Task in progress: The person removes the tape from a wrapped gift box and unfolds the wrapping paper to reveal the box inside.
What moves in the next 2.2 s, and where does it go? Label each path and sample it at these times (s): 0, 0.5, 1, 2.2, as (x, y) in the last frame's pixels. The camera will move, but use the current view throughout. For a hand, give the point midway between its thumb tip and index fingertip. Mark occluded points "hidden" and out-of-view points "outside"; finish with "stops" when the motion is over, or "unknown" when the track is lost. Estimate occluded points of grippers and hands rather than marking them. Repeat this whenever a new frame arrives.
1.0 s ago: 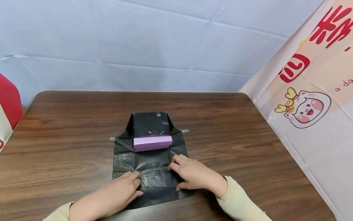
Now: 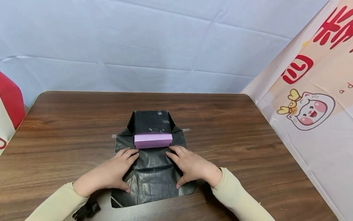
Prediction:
black wrapping paper: (153, 155) (153, 155) (153, 154) (151, 147)
left hand: (140, 170) (135, 154) (136, 151) (133, 111)
right hand: (175, 169) (178, 148) (178, 141) (175, 111)

